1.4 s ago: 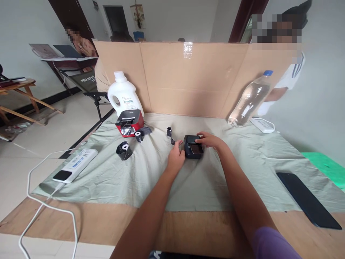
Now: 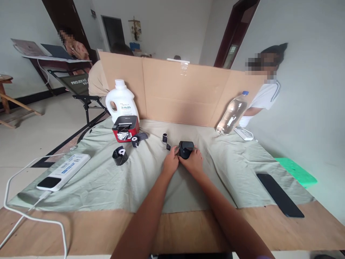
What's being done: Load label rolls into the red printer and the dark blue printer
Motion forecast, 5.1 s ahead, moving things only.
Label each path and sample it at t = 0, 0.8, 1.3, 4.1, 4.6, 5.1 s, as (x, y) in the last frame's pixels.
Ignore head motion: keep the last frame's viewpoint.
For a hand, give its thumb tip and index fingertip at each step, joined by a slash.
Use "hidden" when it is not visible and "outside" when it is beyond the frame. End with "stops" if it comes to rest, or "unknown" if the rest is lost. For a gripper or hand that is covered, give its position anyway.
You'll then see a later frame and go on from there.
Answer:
dark blue label printer: (186, 150) (217, 145) (234, 142) stops
red printer with black lid: (126, 128) (126, 128) (126, 128) (188, 146) stops
left hand: (176, 157)/(178, 147) (178, 157)/(181, 148) (174, 152)/(178, 148) (179, 148)/(178, 139) (178, 148)/(177, 145) (175, 147)/(177, 145)

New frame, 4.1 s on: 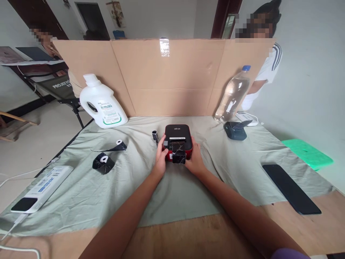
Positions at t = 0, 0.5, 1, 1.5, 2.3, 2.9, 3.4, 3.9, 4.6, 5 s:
red printer with black lid: (178, 142) (178, 142) (179, 142) (178, 143) (177, 143) (174, 144) (172, 145) (169, 137) (169, 143) (169, 142)
black label roll with white core: (120, 145) (120, 145) (120, 145) (120, 145) (120, 145) (120, 145) (120, 145) (120, 145) (120, 144) (122, 135)
black label roll with crinkled tail: hidden hidden hidden hidden hidden hidden (167, 117) (135, 130) hidden hidden
left hand: (168, 147)/(166, 135) (166, 147)/(166, 143) (164, 145)/(166, 143) (165, 144)/(166, 144) (165, 145)/(167, 142) stops
right hand: (181, 155)/(189, 134) (184, 154)/(187, 138) (184, 154)/(187, 138) (184, 153)/(187, 138) (188, 151)/(188, 134) unknown

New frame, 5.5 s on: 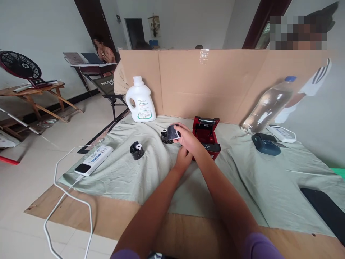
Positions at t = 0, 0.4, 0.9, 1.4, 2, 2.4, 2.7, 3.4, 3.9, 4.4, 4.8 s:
black label roll with white core: (173, 133) (162, 136) (170, 132) (175, 130) (170, 142) (170, 142) (169, 143) (165, 145) (164, 146) (167, 145) (168, 146)
left hand: (193, 150)/(195, 149) (193, 147)/(196, 141) (181, 163)/(185, 166) (171, 158)/(174, 157) (169, 154)/(161, 144) (169, 155)/(161, 144) (168, 154)/(159, 145) (168, 149)/(165, 148) (166, 149)/(165, 147) (166, 152)/(167, 145) (167, 152)/(170, 148)
right hand: (173, 125)/(172, 127) (165, 132)/(160, 129) (173, 131)/(166, 120) (177, 131)/(171, 114) (175, 143)/(162, 127) (175, 142)/(161, 130) (173, 138)/(160, 130) (165, 142)/(158, 132) (164, 143)/(158, 132) (165, 138)/(158, 135) (164, 140)/(163, 144)

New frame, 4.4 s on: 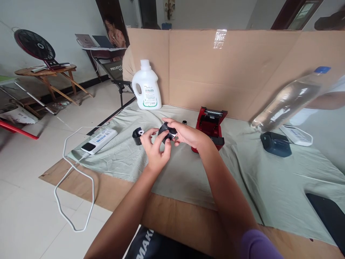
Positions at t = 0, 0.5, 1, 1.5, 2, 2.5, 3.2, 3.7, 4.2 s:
black label roll with white core: (168, 132) (169, 134) (171, 139) (186, 126) (206, 115) (206, 125) (206, 127) (208, 126) (208, 126)
left hand: (166, 139)/(168, 132) (167, 139)/(170, 135) (168, 141)/(172, 141) (172, 144)/(175, 134) (173, 144)/(177, 134) (175, 144)/(178, 136) (175, 143)/(179, 138) stops
right hand: (166, 125)/(160, 121) (165, 126)/(164, 131) unknown

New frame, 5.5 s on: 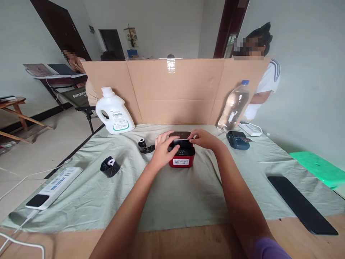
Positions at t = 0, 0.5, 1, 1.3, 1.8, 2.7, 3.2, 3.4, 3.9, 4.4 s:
dark blue label printer: (238, 140) (238, 140) (238, 140) (238, 140) (238, 140) (238, 140) (238, 140) (238, 140) (238, 139) (206, 141)
red printer with black lid: (182, 150) (182, 150) (182, 149) (182, 150) (183, 150) (115, 135) (117, 136) stops
left hand: (177, 145)/(180, 139) (172, 144)/(172, 135) (172, 144)/(170, 138) (174, 145)/(172, 138) (174, 150)/(171, 139) (103, 133)/(107, 125) (104, 129)/(102, 122) (106, 134)/(103, 124) (182, 193)/(185, 177) (182, 194)/(185, 178)
right hand: (191, 140)/(189, 142) (185, 140)/(191, 147) (189, 138)/(191, 143) (192, 141)/(191, 144) (189, 161)/(187, 149) (116, 143)/(119, 134) (124, 143)/(124, 133) (151, 147)/(151, 138) (234, 146)/(248, 144) (202, 147)/(213, 143)

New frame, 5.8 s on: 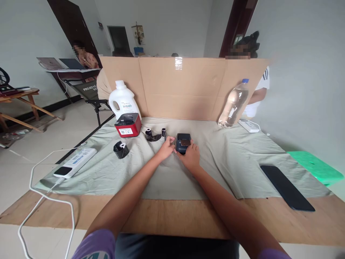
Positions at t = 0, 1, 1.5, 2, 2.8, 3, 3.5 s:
left hand: (174, 148)/(175, 141) (172, 148)/(174, 141) (172, 148)/(174, 142) (172, 148)/(174, 143) (171, 146)/(172, 143) (171, 145)/(172, 142) (175, 136)/(177, 133)

